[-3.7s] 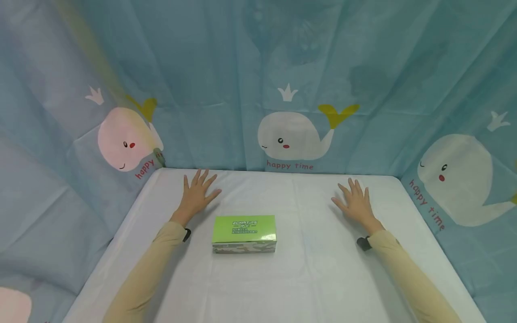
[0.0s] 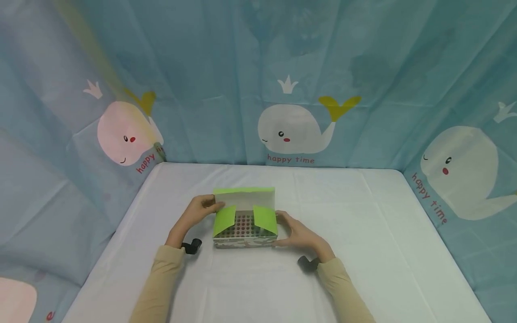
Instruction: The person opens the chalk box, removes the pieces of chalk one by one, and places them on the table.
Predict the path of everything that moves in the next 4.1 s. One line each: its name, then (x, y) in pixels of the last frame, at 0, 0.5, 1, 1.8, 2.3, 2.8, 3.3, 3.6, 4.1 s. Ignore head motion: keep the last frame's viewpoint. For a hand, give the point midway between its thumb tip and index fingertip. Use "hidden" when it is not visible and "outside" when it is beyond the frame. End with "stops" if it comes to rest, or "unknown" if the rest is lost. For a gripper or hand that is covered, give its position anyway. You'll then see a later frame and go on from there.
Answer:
left hand: (216, 207) (214, 197) (213, 198) (231, 213) (221, 210) (202, 208) (197, 222) (204, 224) (206, 225)
right hand: (268, 230) (267, 231) (267, 230) (255, 217) (270, 206) (278, 217) (278, 226) (274, 229) (272, 233)

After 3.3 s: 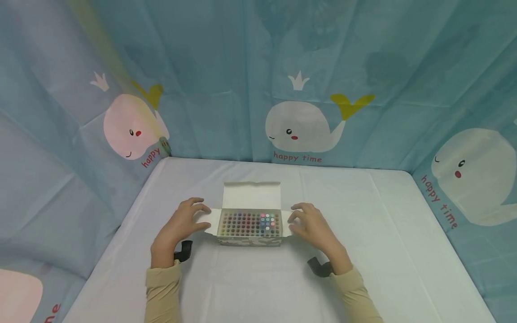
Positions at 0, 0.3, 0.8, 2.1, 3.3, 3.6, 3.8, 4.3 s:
left hand: (203, 220) (210, 222) (212, 224) (228, 215) (250, 221) stops
right hand: (285, 227) (280, 229) (279, 233) (273, 223) (257, 213) (256, 212) (256, 211) (260, 204)

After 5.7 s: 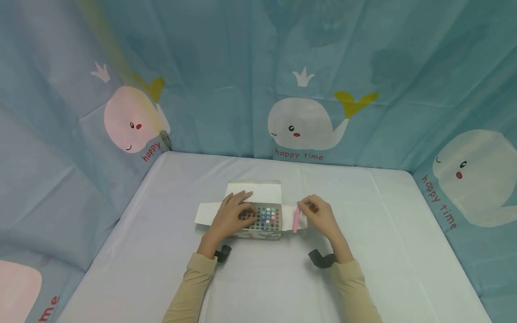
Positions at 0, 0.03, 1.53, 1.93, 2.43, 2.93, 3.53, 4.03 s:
pink chalk stick: (296, 220) (297, 220) (314, 236) stops
right hand: (294, 206) (296, 207) (311, 225) (311, 226) (310, 224) (310, 214) (304, 201) (280, 212)

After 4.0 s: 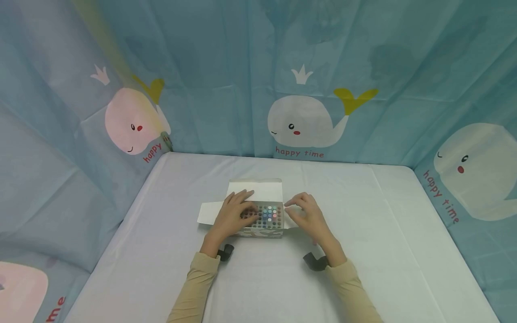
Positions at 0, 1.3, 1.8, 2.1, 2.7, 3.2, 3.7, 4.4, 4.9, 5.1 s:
mint green chalk stick: hidden hidden (266, 209) (266, 208) (266, 204) (270, 204) (271, 204) (277, 205) (288, 205) (293, 206)
right hand: (281, 210) (261, 211) (260, 211) (260, 210) (262, 202) (267, 200) (268, 200) (275, 201) (289, 199) (294, 199)

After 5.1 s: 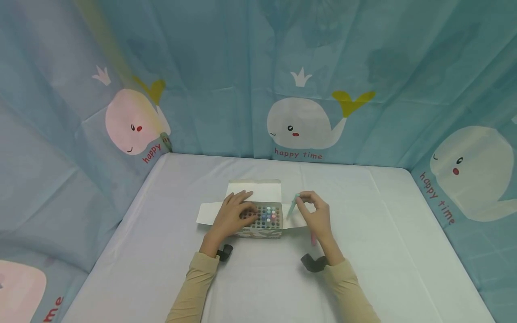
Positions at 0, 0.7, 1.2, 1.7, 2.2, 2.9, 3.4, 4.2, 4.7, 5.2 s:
mint green chalk stick: (292, 206) (311, 208) (318, 221) (321, 230) stops
right hand: (293, 199) (308, 200) (314, 212) (317, 222) (318, 228) (318, 227) (314, 216) (289, 207) (269, 214) (259, 215)

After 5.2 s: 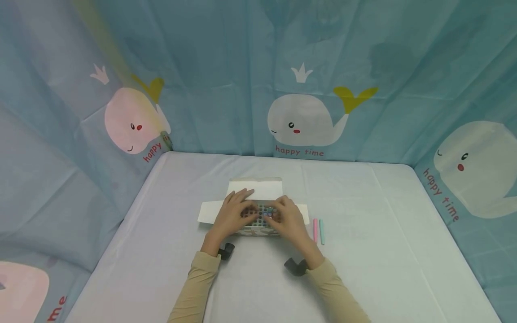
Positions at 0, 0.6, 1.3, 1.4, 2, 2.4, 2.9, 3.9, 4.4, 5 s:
purple chalk stick: hidden (265, 217) (266, 212) (267, 211) (274, 206) (281, 207) (291, 209) (312, 217) (323, 224) (329, 230)
right hand: (260, 213) (260, 216) (260, 210) (261, 209) (268, 201) (275, 199) (285, 201) (304, 208) (315, 213) (323, 220)

